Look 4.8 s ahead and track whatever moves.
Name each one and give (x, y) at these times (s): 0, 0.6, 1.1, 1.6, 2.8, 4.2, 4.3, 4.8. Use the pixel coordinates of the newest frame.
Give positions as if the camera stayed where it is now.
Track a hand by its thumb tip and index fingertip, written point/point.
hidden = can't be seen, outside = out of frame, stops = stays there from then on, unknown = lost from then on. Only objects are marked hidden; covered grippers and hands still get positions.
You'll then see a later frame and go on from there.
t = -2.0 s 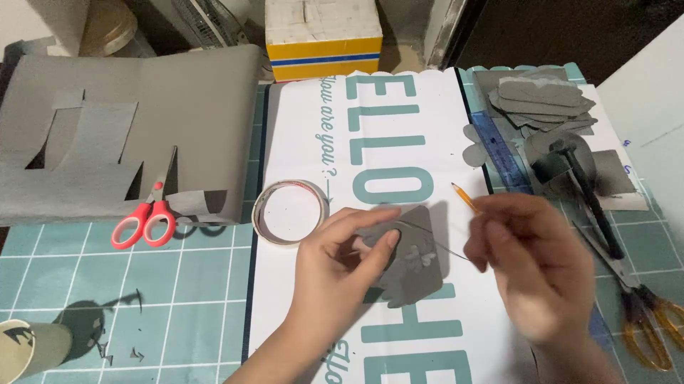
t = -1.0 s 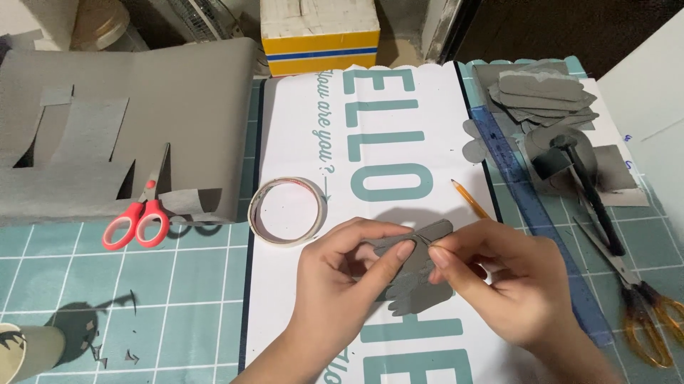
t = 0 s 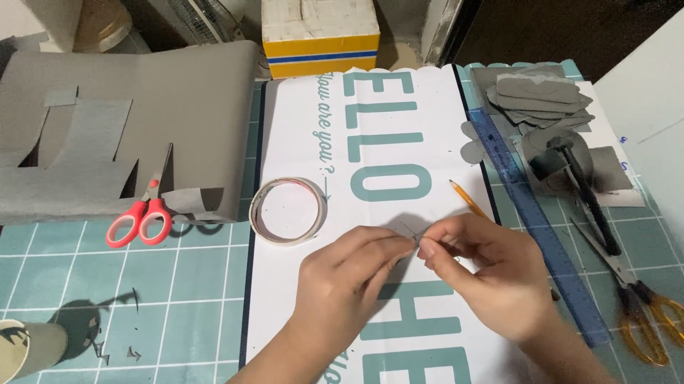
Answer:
grey scalloped pouch with clover decoration: (393, 273) (420, 268) (412, 270) (440, 293) (409, 270) (401, 265) (398, 267) (407, 273)
sewing needle with dark thread: (417, 243) (442, 243) (427, 233) (452, 252) (444, 236) (426, 242) (423, 249) (419, 255)
left hand: (394, 249)/(410, 245) (418, 270)/(429, 263) (415, 263)/(421, 258) (430, 288)/(439, 290) (401, 242)/(406, 232) (400, 263)/(420, 257) (399, 250)/(413, 250) (396, 239)/(399, 230)
right hand: (427, 246)/(428, 250) (453, 227)/(446, 224) (439, 241)/(431, 236) (460, 228)/(455, 228) (453, 247)/(451, 238) (438, 249)/(447, 264) (435, 254)/(463, 270) (522, 223)/(526, 243)

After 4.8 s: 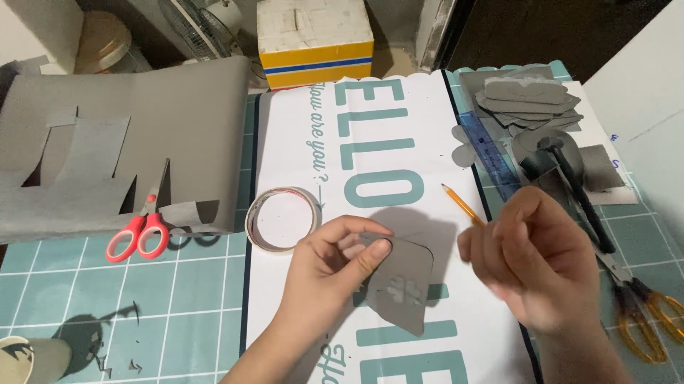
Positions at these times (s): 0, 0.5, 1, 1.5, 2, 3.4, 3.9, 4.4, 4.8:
grey scalloped pouch with clover decoration: (398, 279) (361, 305) (361, 306) (377, 298) (388, 304) (402, 294) (400, 302) (400, 286) (391, 271)
sewing needle with dark thread: (408, 261) (403, 268) (402, 268) (408, 254) (419, 259) (422, 255) (414, 249) (520, 256) (470, 256)
left hand: (385, 247)/(389, 237) (384, 254)/(397, 259) (387, 263)/(402, 261) (383, 241)/(384, 250) (406, 276)/(404, 243) (410, 270)/(415, 241) (408, 266)/(411, 238) (401, 260)/(398, 219) (385, 247)/(377, 207)
right hand: (504, 228)/(508, 247) (413, 285)/(424, 295) (415, 284)/(418, 289) (423, 265)/(422, 277) (436, 268)/(431, 270) (431, 255)/(436, 270) (426, 250)/(437, 253) (495, 252)/(508, 258) (542, 261)/(573, 265)

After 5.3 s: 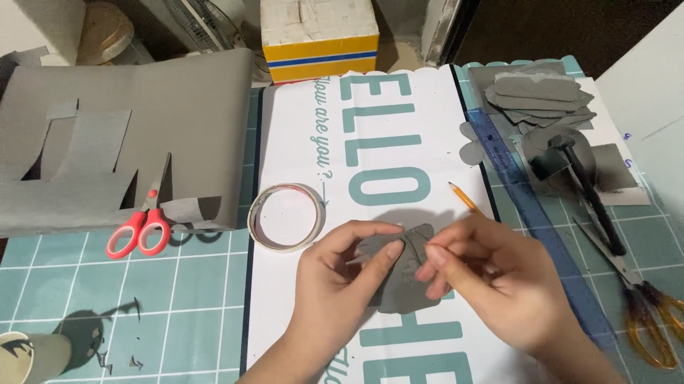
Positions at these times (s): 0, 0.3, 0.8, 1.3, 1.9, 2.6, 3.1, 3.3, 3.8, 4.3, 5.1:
grey scalloped pouch with clover decoration: (400, 272) (400, 275) (409, 279) (392, 275) (416, 275) (419, 312) (413, 305) (399, 283) (396, 277) (400, 279) (373, 314)
sewing needle with dark thread: (421, 239) (419, 242) (422, 252) (415, 245) (438, 248) (531, 187) (552, 184) (476, 237) (424, 241) (428, 246) (405, 276)
left hand: (396, 247)/(400, 234) (398, 250)/(401, 236) (398, 272)/(415, 266) (382, 260)/(409, 256) (409, 275)/(426, 269) (421, 276)/(423, 265) (410, 263)/(410, 248) (397, 252)/(396, 232) (395, 248)/(401, 235) (399, 268)/(420, 257) (385, 244)/(403, 271)
right hand: (437, 256)/(434, 257) (434, 258)/(431, 260) (433, 258)/(435, 271) (430, 256)/(429, 268) (450, 234)/(445, 234) (502, 212)/(518, 208) (539, 184)/(549, 193) (499, 223)/(494, 217) (433, 249)/(443, 257) (435, 253)/(443, 262) (415, 277)/(421, 283)

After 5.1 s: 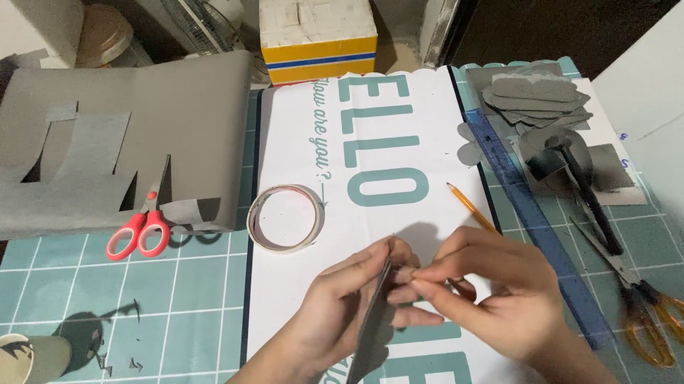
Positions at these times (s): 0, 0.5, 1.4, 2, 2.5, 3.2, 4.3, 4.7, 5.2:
grey scalloped pouch with clover decoration: (374, 315) (372, 326) (386, 309) (390, 314) (414, 315) (402, 312) (395, 312) (397, 310) (401, 304)
sewing needle with dark thread: (406, 276) (400, 278) (418, 264) (417, 263) (431, 257) (423, 248) (415, 249) (415, 252) (417, 256)
left hand: (386, 245)/(404, 272) (406, 269)/(404, 284) (398, 244)/(390, 263) (400, 248)/(392, 265) (423, 280)/(425, 252) (413, 277)/(415, 237) (406, 266)/(412, 235) (412, 268)/(415, 236) (405, 266)/(410, 230)
right hand: (416, 277)/(422, 284) (411, 281)/(412, 286) (426, 264)/(430, 270) (419, 264)/(425, 271) (438, 262)/(441, 262) (444, 271)/(428, 258) (431, 252)/(429, 248) (429, 254)/(428, 255) (428, 259)/(432, 273)

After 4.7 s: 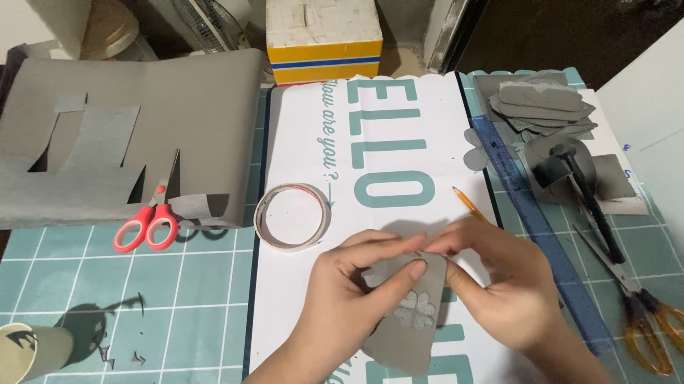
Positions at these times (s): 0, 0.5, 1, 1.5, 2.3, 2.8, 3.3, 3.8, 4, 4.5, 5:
grey scalloped pouch with clover decoration: (406, 309) (409, 304) (424, 301) (415, 301) (402, 267) (404, 267) (406, 272) (407, 271) (406, 271) (400, 267) (394, 277)
sewing needle with dark thread: (423, 253) (426, 257) (454, 269) (431, 253) (497, 243) (465, 261) (427, 246) stops
left hand: (422, 268)/(425, 237) (415, 266)/(419, 231) (427, 276)/(430, 246) (415, 268)/(417, 234) (403, 258)/(396, 218) (392, 243)/(403, 224) (400, 247)/(408, 234) (405, 255)/(416, 241) (407, 260)/(415, 244) (396, 256)/(403, 246) (398, 261)/(414, 251)
right hand: (437, 256)/(436, 256) (437, 261)/(442, 274) (462, 267)/(473, 289) (434, 258)/(441, 262) (513, 233)/(525, 242) (483, 246)/(484, 241) (438, 261)/(445, 267) (435, 258)/(440, 266) (434, 259)/(439, 268) (426, 261)/(427, 265) (448, 245)/(449, 219)

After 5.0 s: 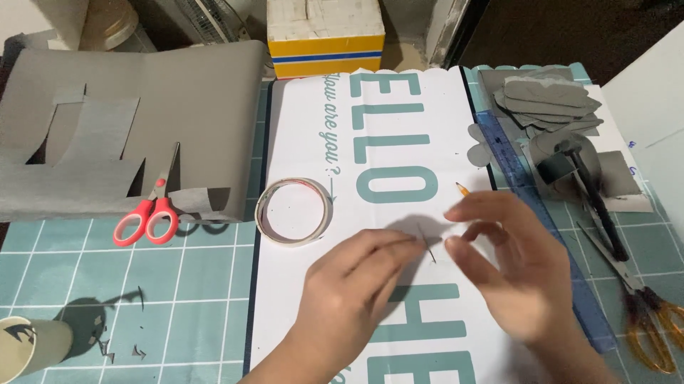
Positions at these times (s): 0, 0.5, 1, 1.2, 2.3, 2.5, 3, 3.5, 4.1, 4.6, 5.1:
grey scalloped pouch with clover decoration: (398, 273) (430, 270) (419, 279) (421, 285) (430, 316) (429, 301) (426, 296) (425, 308) (420, 303) (419, 310) (420, 303)
sewing needle with dark thread: (426, 244) (452, 243) (439, 239) (442, 258) (488, 247) (456, 257) (449, 249) (451, 253) (474, 229) (490, 224) (506, 224)
left hand: (401, 257)/(418, 247) (426, 270)/(435, 266) (422, 272)/(436, 264) (409, 271)/(438, 264) (434, 277)/(434, 271) (431, 272)/(435, 266) (431, 271)/(430, 263) (429, 270)/(430, 264) (421, 263)/(418, 255) (420, 264)/(427, 249) (425, 271)/(427, 255)
right hand: (452, 242)/(454, 215) (471, 229)/(465, 235) (444, 251)/(443, 257) (444, 242)/(449, 268) (522, 198)/(518, 194) (472, 247)/(467, 231) (456, 269)/(447, 243) (458, 256)/(468, 255) (483, 229)/(485, 181) (518, 198)/(487, 178) (535, 190)/(502, 166)

